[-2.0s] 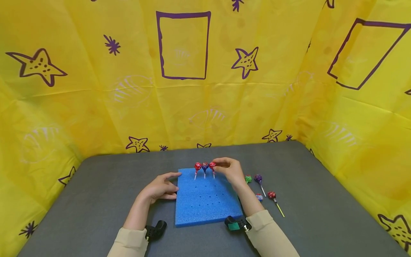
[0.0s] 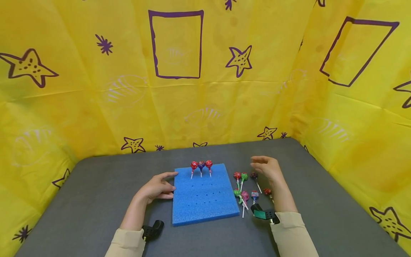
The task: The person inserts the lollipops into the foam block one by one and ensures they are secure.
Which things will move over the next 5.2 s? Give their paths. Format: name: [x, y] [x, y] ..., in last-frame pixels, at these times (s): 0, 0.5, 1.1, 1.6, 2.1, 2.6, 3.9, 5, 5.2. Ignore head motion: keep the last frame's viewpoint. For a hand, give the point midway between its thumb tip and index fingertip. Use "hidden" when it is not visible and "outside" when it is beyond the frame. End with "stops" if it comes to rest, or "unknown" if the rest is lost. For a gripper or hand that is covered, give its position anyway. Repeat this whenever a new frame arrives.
purple lollipop: [255, 178] [254, 177] [255, 178] [255, 178] [255, 177] [254, 173] [241, 158] [220, 160] [217, 162]
right hand: [251, 162] [252, 170] [252, 175] [251, 176] [252, 174] [250, 170] [239, 155] [218, 159] [215, 160]

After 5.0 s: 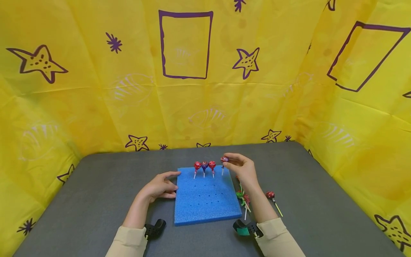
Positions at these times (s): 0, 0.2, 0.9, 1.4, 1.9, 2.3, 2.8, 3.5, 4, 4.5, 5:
purple lollipop: [224, 161] [221, 163] [204, 171] [198, 172] stops
right hand: [222, 160] [219, 161] [201, 170] [195, 170] [192, 173] [192, 174] [193, 174] [197, 169] [212, 160] [230, 155] [241, 157]

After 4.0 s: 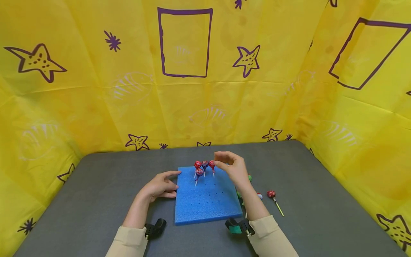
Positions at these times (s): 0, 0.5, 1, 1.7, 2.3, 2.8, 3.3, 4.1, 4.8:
right hand: [212, 159] [230, 155] [242, 156] [249, 168] [247, 176] [244, 178] [245, 179] [247, 176] [247, 167]

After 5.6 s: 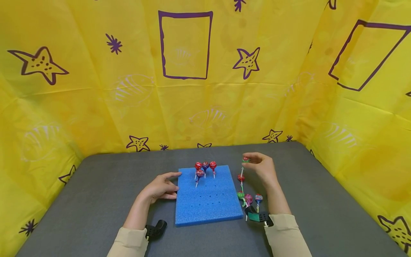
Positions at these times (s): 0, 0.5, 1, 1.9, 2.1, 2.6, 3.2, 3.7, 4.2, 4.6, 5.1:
green lollipop: [245, 162] [241, 161] [235, 161] [219, 167] [216, 168] [211, 171] [209, 173] [208, 175] stops
right hand: [242, 160] [238, 159] [232, 160] [216, 165] [213, 166] [208, 170] [206, 172] stops

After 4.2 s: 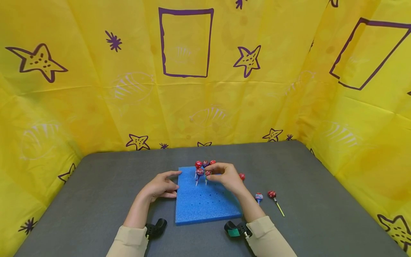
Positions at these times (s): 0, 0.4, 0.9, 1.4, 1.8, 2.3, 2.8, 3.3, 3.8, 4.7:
right hand: [204, 174] [204, 174] [205, 173] [210, 169] [218, 164] [229, 161] [237, 163] [239, 169] [240, 173] [238, 178]

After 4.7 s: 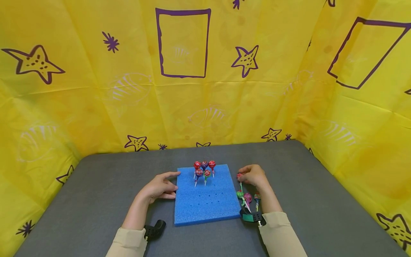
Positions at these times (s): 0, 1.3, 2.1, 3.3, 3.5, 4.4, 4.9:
red lollipop with green stick: [240, 179] [242, 170] [236, 164] [220, 170] [219, 170] [217, 172] [216, 173]
right hand: [237, 178] [239, 168] [232, 161] [216, 169] [215, 169] [213, 171] [212, 173]

